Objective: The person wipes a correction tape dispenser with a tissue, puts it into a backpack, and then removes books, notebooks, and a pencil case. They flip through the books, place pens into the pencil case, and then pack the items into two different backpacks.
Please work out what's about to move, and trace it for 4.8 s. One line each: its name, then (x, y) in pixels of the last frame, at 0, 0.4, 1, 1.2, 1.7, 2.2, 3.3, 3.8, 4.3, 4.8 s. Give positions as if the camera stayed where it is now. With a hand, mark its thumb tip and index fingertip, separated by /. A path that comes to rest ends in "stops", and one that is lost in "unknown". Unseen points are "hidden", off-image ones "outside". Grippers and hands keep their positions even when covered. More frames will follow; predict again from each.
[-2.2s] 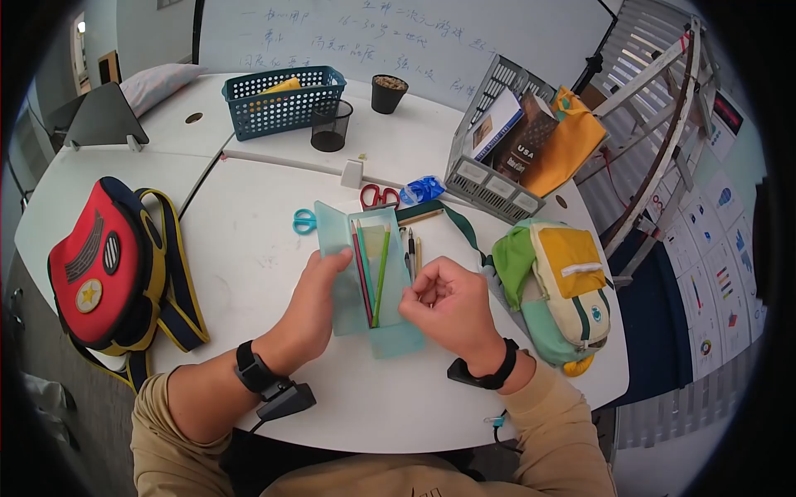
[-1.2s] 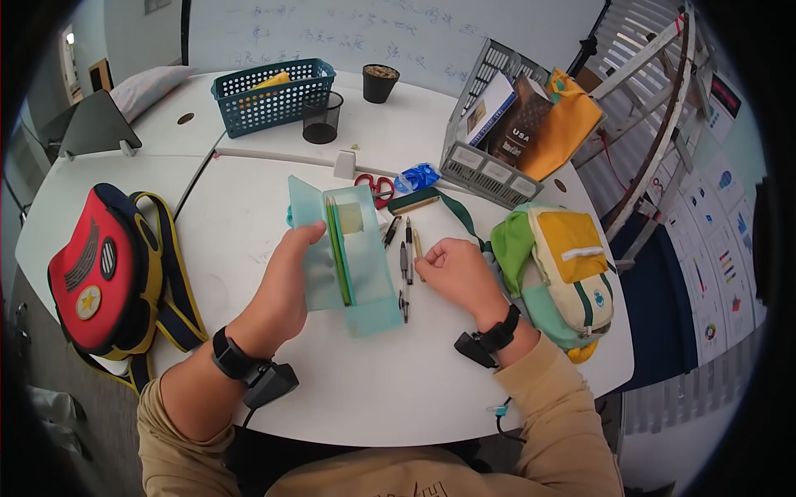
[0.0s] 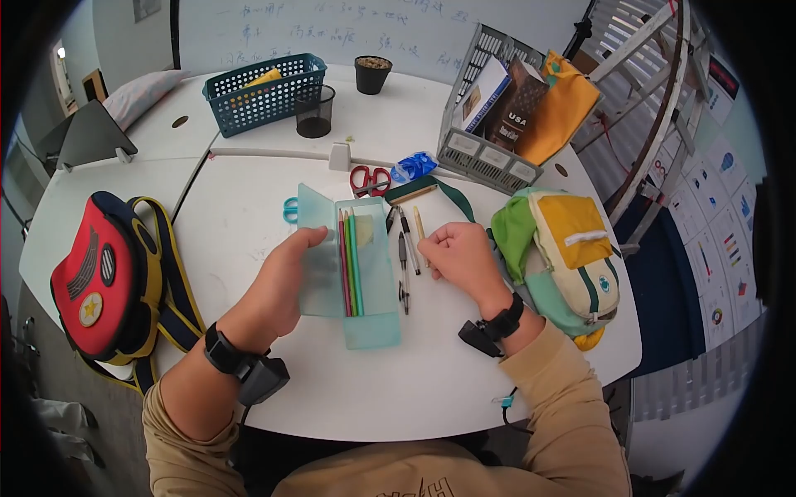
translucent teal pencil case: (358, 263) (368, 269) (300, 217) (293, 217) (289, 216) (315, 226) (359, 272) (358, 263) stops
short tan wooden pencil: (422, 236) (390, 254) (305, 239) (299, 237) (298, 237) (317, 253) (360, 284) (361, 279) stops
white pen with dark clip: hidden hidden (364, 262) (364, 262) (373, 290) (411, 242) (367, 335) (444, 268) (388, 259) (364, 266)
left hand: (321, 228)/(340, 239) (336, 238)/(357, 246) (254, 193)/(282, 193) (247, 191)/(273, 189) (248, 191)/(274, 187) (277, 196)/(299, 202) (334, 229)/(354, 244) (325, 218)/(350, 234) (322, 217)/(348, 229) (321, 215)/(345, 227)
right hand: (421, 246)/(429, 254) (401, 271)/(403, 278) (400, 250)/(405, 247) (391, 269)/(389, 248) (389, 296)/(368, 287) (409, 252)/(415, 236) (376, 340)/(364, 327) (429, 274)/(414, 251) (394, 270)/(376, 241) (419, 242)/(416, 219)

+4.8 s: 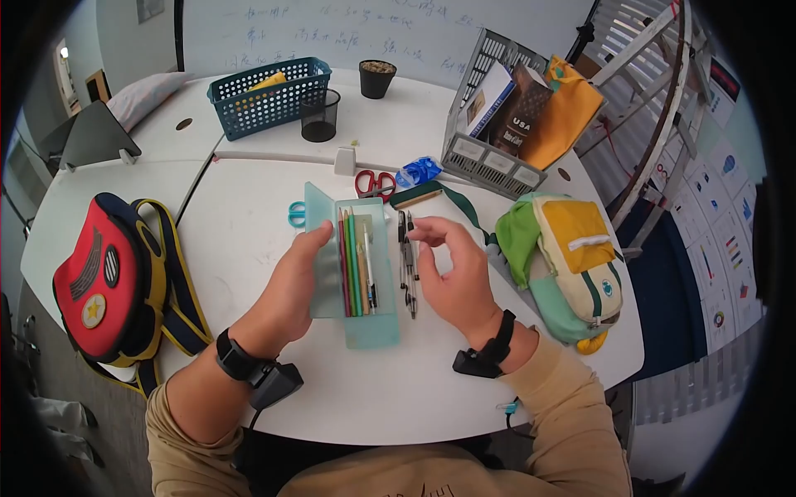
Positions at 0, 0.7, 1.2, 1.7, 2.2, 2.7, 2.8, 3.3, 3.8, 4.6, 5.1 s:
translucent teal pencil case: (359, 263) (349, 253) (346, 250) (345, 250) (347, 252) (348, 255) (348, 253) (369, 270) (328, 236) (369, 264) (375, 268)
short tan wooden pencil: (363, 281) (356, 270) (354, 267) (356, 269) (356, 269) (356, 273) (357, 272) (375, 290) (343, 252) (376, 284) (379, 287)
white pen with dark clip: (369, 271) (362, 262) (359, 257) (360, 258) (361, 261) (363, 262) (363, 260) (381, 279) (349, 242) (380, 273) (384, 272)
clear pen with black cap: (412, 240) (412, 245) (414, 245) (421, 245) (432, 257) (436, 263) (435, 262) (398, 248) (350, 229) (387, 264) (389, 259)
gray-grip retractable pen: (410, 278) (410, 278) (410, 278) (410, 278) (410, 278) (410, 278) (410, 278) (410, 278) (404, 277) (410, 256) (393, 251)
left hand: (327, 220)/(351, 232) (319, 217)/(332, 228) (313, 213)/(334, 222) (314, 214)/(336, 222) (316, 215)/(338, 225) (317, 216)/(335, 228) (317, 215)/(333, 225) (343, 234)/(352, 244) (288, 206)/(312, 207) (339, 233)/(348, 234) (347, 239)/(353, 240)
right hand: (424, 247)/(422, 224) (411, 258)/(429, 265) (411, 259)/(423, 272) (414, 257)/(426, 267) (423, 261)/(434, 271) (430, 263)/(442, 263) (430, 267)/(443, 263) (397, 287)/(421, 285) (404, 269)/(426, 272) (406, 264)/(415, 268) (394, 279)/(414, 277)

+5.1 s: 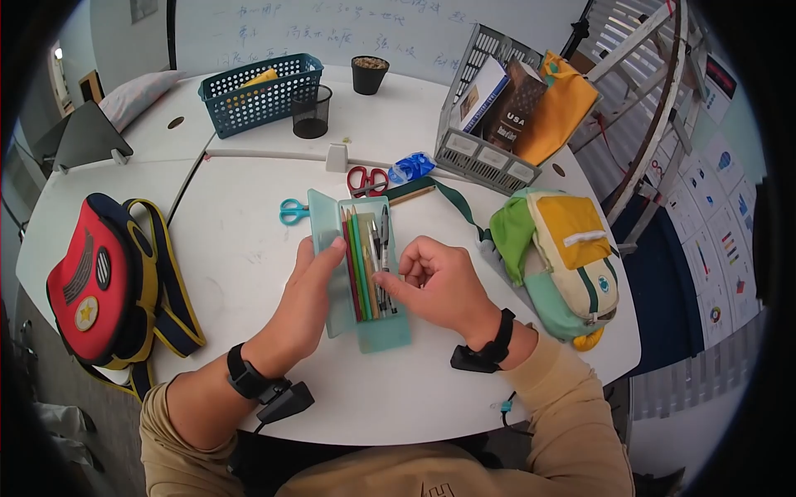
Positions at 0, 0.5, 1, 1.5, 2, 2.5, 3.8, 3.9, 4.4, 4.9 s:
translucent teal pencil case: (367, 266) (365, 265) (358, 259) (364, 267) (369, 268) (375, 268) (314, 234) (306, 234) (325, 261) (330, 255)
clear pen with black cap: (381, 257) (379, 257) (371, 254) (376, 257) (381, 261) (388, 259) (323, 232) (315, 230) (337, 260) (342, 254)
gray-grip retractable pen: (386, 248) (386, 251) (372, 251) (379, 256) (385, 254) (392, 255) (334, 229) (326, 229) (347, 262) (349, 253)
left hand: (338, 237)/(345, 238) (335, 236)/(342, 238) (327, 232)/(337, 229) (334, 238)/(342, 241) (340, 246)/(340, 232) (347, 247)/(353, 239) (280, 204)/(298, 209) (276, 198)/(296, 204) (298, 206)/(320, 221) (300, 210)/(327, 221)
right hand: (387, 277)/(407, 275) (387, 286)/(402, 272) (381, 290)/(393, 271) (384, 285)/(396, 279) (388, 271)/(405, 281) (393, 264)/(411, 276) (414, 232)/(403, 233) (404, 243)/(397, 233) (397, 266)/(405, 259) (404, 260)/(413, 247)

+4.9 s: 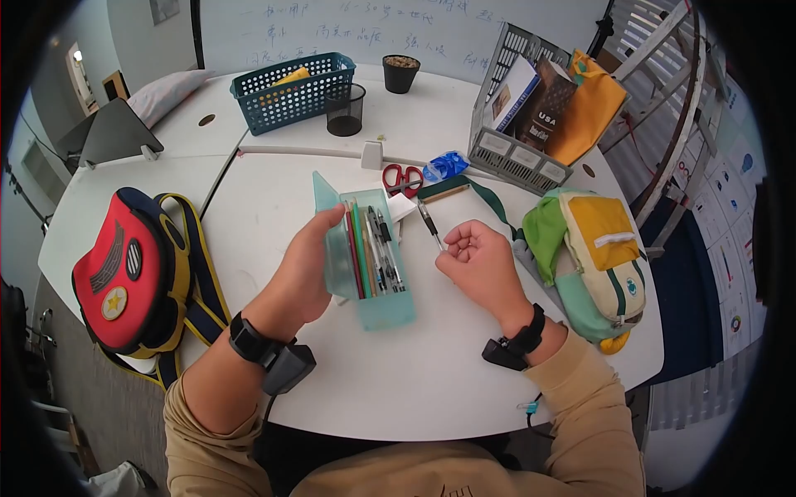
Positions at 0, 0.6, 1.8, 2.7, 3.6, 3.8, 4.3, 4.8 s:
translucent teal pencil case: (368, 251) (401, 265) (397, 270) (374, 226) (150, 276) (145, 266) hidden hidden
clear pen with black cap: (379, 250) (408, 264) hidden hidden hidden hidden hidden hidden
gray-grip retractable pen: (389, 248) (419, 262) hidden hidden hidden hidden hidden hidden
clear pen with black cap: (434, 231) (424, 264) hidden hidden hidden hidden hidden hidden
red and navy backpack: (131, 272) (131, 272) (131, 272) (131, 272) (145, 301) (142, 302) (148, 284) (153, 284)
left hand: (340, 205)/(365, 217) (367, 225)/(397, 234) (404, 248)/(395, 241) (258, 211)/(206, 152) (59, 263)/(56, 252) (66, 276)/(62, 263) (89, 363)/(77, 346) (99, 347)/(96, 341)
right hand: (440, 257)/(448, 244) (427, 255)/(435, 248) (414, 275)/(408, 269) (435, 252)/(421, 270) (159, 269)/(189, 290) (150, 274)/(171, 250) (157, 305)/(169, 287) (166, 343)/(177, 337)

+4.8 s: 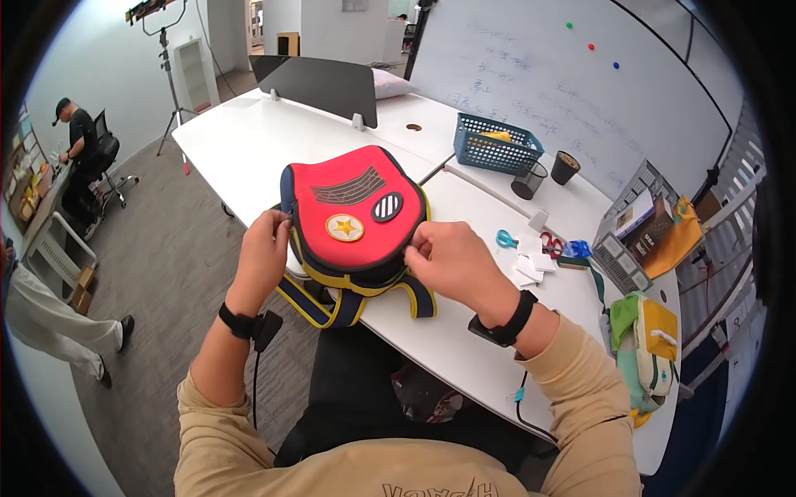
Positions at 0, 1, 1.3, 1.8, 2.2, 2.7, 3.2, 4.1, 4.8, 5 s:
red and navy backpack: (354, 216) (353, 213) (352, 216) (352, 219) (351, 219) (349, 220) (330, 225) (332, 225) (313, 216) (316, 220)
left hand: (287, 225)/(282, 219) (283, 239)/(282, 235) (272, 252)/(272, 251) (289, 278)/(288, 270) (260, 240)/(273, 267) (280, 229)/(273, 236) (252, 213)/(248, 222) (341, 297)/(345, 280) (328, 276)/(325, 262) (320, 275)/(319, 269)
right hand: (413, 253)/(419, 254) (320, 288)/(326, 279) (314, 277)/(318, 260) (289, 264)/(309, 278) (293, 276)/(304, 291) (311, 285)/(326, 286) (356, 309)/(371, 308) (404, 275)/(417, 273) (341, 277)/(358, 273) (363, 232)/(379, 230)

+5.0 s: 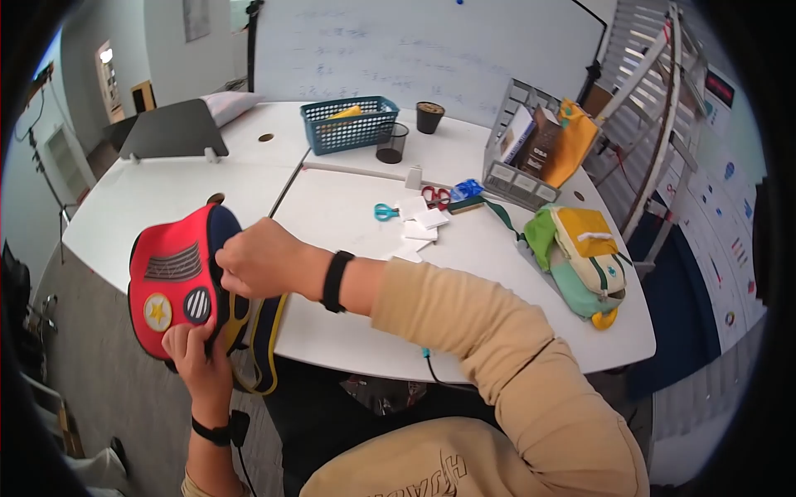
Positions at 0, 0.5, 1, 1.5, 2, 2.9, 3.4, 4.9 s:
red and navy backpack: (187, 283) (198, 278) (208, 238) (206, 248) stops
green, cream and yellow backpack: (576, 256) (576, 256) (576, 256) (559, 253) (556, 253) (556, 253) (556, 249) (559, 240)
left hand: (214, 333)/(208, 329) (203, 320)/(197, 310) (216, 244)/(206, 223) (477, 272)/(488, 249) (531, 257)/(536, 229) (516, 238)/(511, 236) (532, 271)/(528, 268) (563, 280)/(571, 260)
right hand: (229, 275)/(244, 267) (247, 248)/(261, 235) (605, 222)/(617, 215) (595, 269)/(592, 270) (597, 272)/(593, 265) (548, 284)/(556, 251) (530, 276)/(537, 242) (582, 288)/(587, 289)

